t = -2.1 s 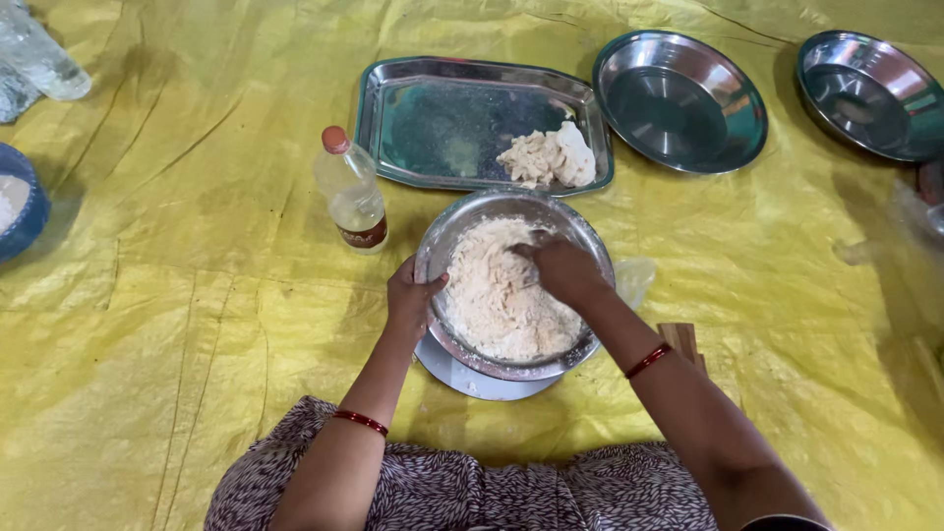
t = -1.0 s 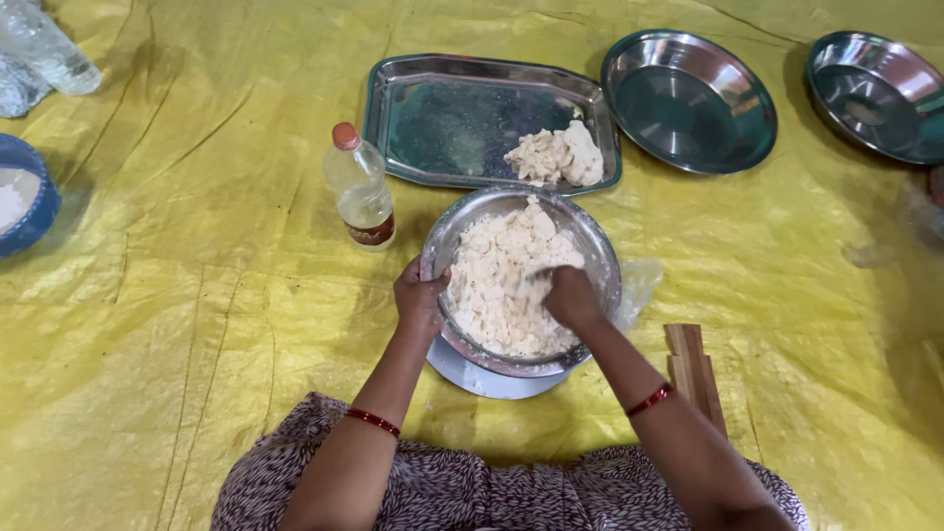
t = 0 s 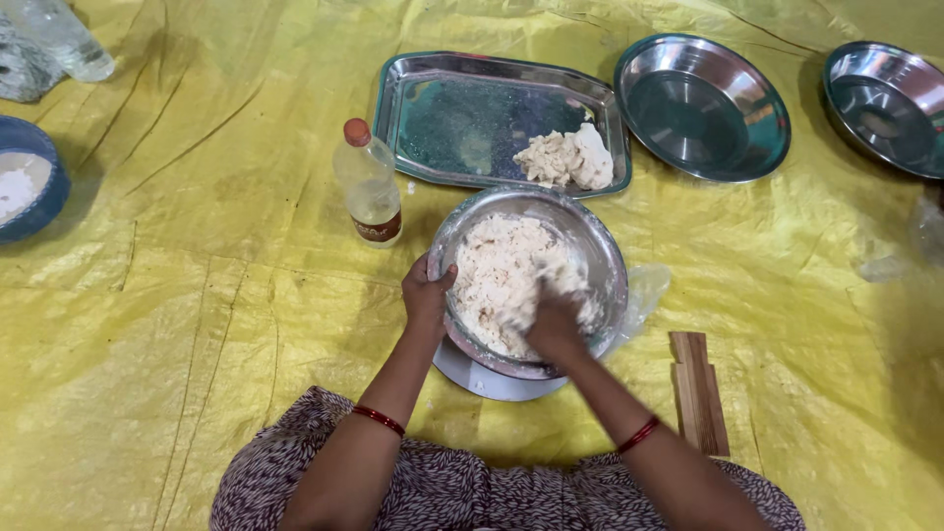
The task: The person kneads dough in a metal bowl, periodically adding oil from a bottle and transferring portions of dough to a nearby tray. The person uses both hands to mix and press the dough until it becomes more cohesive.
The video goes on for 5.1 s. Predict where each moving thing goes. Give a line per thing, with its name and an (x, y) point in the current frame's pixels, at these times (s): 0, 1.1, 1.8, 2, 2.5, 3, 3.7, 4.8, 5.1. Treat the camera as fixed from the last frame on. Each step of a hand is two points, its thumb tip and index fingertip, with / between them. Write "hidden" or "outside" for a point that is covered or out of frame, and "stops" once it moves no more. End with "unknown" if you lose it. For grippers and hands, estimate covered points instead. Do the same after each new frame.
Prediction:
left hand: (457, 266)/(446, 247) (460, 262)/(448, 239) (461, 261)/(455, 239) (461, 258)/(454, 240) (459, 258)/(452, 240) (459, 259)/(451, 239) (458, 260)/(450, 239) (449, 285)/(450, 247) (453, 287)/(448, 248)
right hand: (512, 325)/(542, 270) (536, 279)/(549, 230) (535, 279)/(510, 244) (545, 244)/(537, 210) (548, 254)/(559, 232) (565, 261)/(544, 241) (557, 233)/(562, 216) (529, 280)/(538, 244) (543, 337)/(552, 286)

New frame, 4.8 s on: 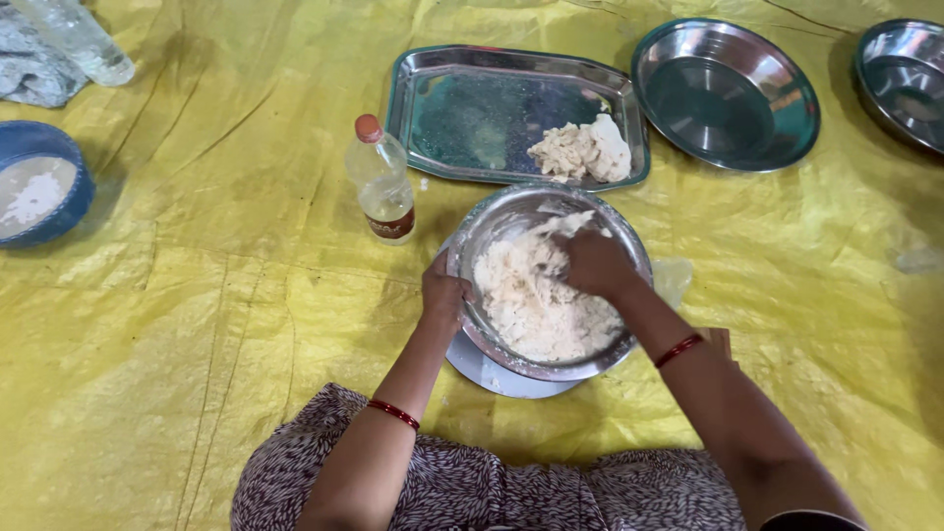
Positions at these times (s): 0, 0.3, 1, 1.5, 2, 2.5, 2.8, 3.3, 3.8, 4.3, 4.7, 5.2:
crumbly dough mixture: (543, 292) (538, 286) (536, 291) (535, 277) stops
right hand: (544, 275)/(553, 239) (560, 333)/(568, 282) (519, 273)/(514, 250) (571, 280)/(546, 249) (587, 215)/(567, 199) (569, 226)/(568, 200) (581, 249)/(588, 218) (566, 249)/(574, 243) (569, 275)/(561, 268) (588, 269)/(569, 233) (578, 222)/(580, 217) (577, 255)/(574, 249)

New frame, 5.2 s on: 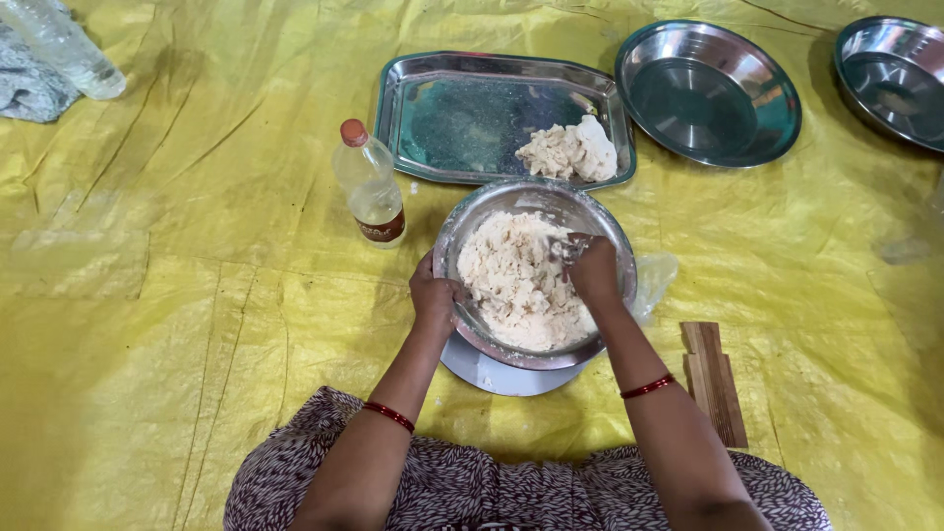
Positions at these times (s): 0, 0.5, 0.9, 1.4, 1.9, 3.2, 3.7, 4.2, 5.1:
left hand: (455, 284)/(446, 242) (458, 286)/(451, 240) (456, 287)/(448, 246) (453, 284)/(449, 247) (453, 286)/(449, 251) (458, 284)/(453, 245) (454, 280)/(455, 247) (461, 276)/(453, 233) (360, 110)/(346, 74)
right hand: (568, 256)/(564, 251) (512, 253)/(486, 244) (599, 306)/(588, 269) (561, 269)/(562, 213) (552, 317)/(550, 299) (549, 318)/(544, 257) (531, 222)/(529, 226) (551, 292)/(530, 252) (565, 236)/(583, 227)

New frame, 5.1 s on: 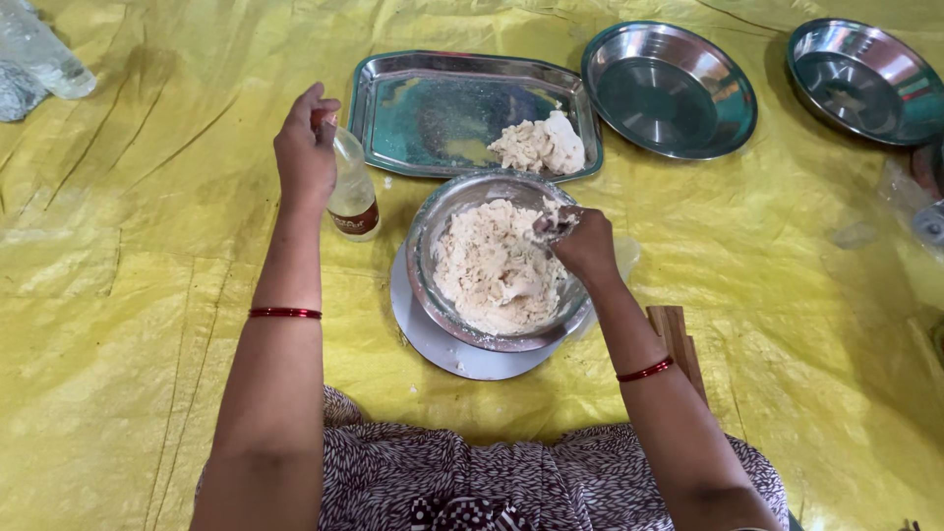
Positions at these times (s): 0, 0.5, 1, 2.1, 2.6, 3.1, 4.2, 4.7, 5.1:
clear plastic oil bottle with red label: (345, 180) (345, 180) (345, 180) (381, 189) (357, 183) (358, 172) (376, 188) stops
red bottle cap: (322, 118) (310, 128) hidden (291, 290) stops
left hand: (333, 108)/(318, 74) (338, 97)/(303, 103) (268, 195)/(273, 213) (403, 199)/(377, 150) (409, 198)/(450, 180) (419, 198)/(462, 185) (406, 192)/(416, 142) (436, 197)/(476, 180) (431, 201)/(474, 186)
right hand: (537, 231)/(555, 222) (547, 231)/(537, 223) (544, 226)/(537, 221) (541, 218)/(531, 210) (504, 221)/(496, 215) (511, 227)/(498, 219) (523, 247)/(514, 234) (516, 209)/(511, 207) (511, 217)/(505, 213)

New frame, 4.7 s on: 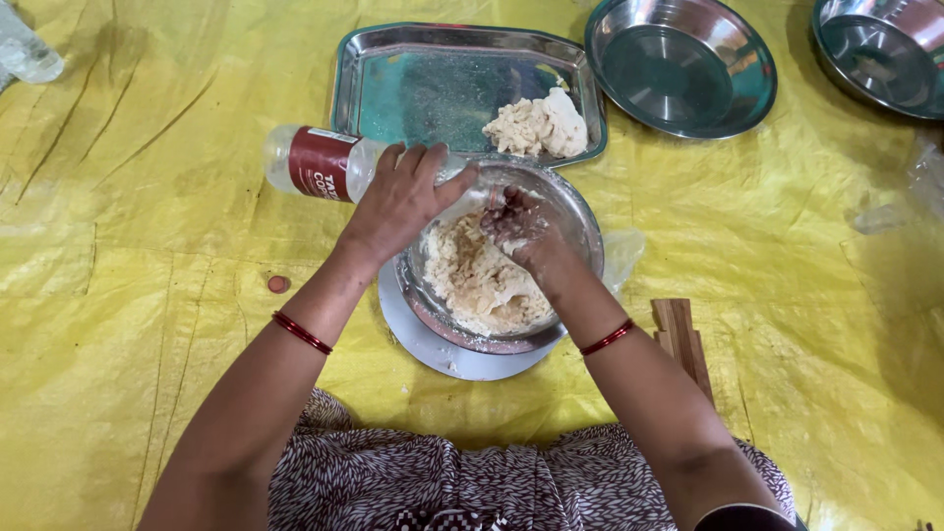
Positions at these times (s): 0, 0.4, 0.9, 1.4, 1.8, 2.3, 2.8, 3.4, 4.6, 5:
clear plastic oil bottle with red label: (376, 171) (370, 171) (368, 154) (316, 175) (319, 179) stops
red bottle cap: (279, 283) (279, 283) (279, 283) hidden hidden hidden (270, 132) (284, 119) (285, 120) (294, 119)
left hand: (429, 181)/(472, 161) (424, 184)/(470, 168) (406, 159)/(399, 109) (351, 165)/(273, 117) (340, 196)/(278, 127) (294, 283)/(282, 271) (277, 146)/(270, 110) (289, 132)/(290, 107) (286, 106)/(273, 99) (301, 105)/(280, 103)
right hand: (516, 190)/(511, 189) (512, 199)/(505, 195) (502, 194)/(484, 195) (514, 167)/(511, 176) (549, 194)/(535, 176) (533, 258)/(511, 246) (526, 267)/(512, 250) stops

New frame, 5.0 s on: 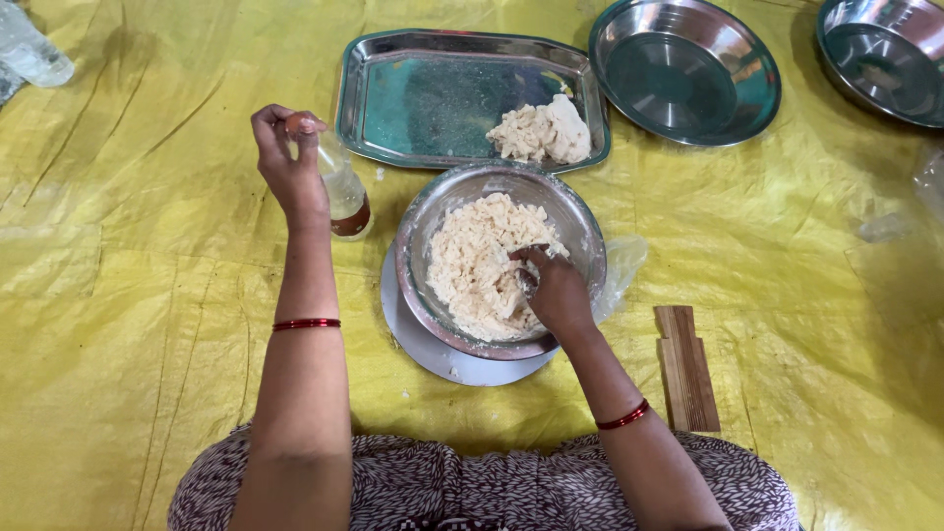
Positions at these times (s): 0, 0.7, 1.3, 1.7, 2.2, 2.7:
steel mixing bowl: (500, 261) (500, 261) (509, 258) (518, 268) (515, 267) (515, 261)
crumbly dough mixture: (493, 265) (493, 265) (496, 268) (503, 284) (501, 278) (501, 271)
left hand: (307, 110)/(287, 108) (286, 104)/(298, 97) (442, 257)/(426, 236) (442, 255)/(439, 238) (443, 263)/(435, 248) (445, 252)/(438, 238)
right hand: (525, 274)/(516, 256) (538, 277)/(517, 254) (498, 216)/(494, 184) (492, 285)/(481, 257) (507, 285)/(483, 266) (509, 277)/(503, 261)

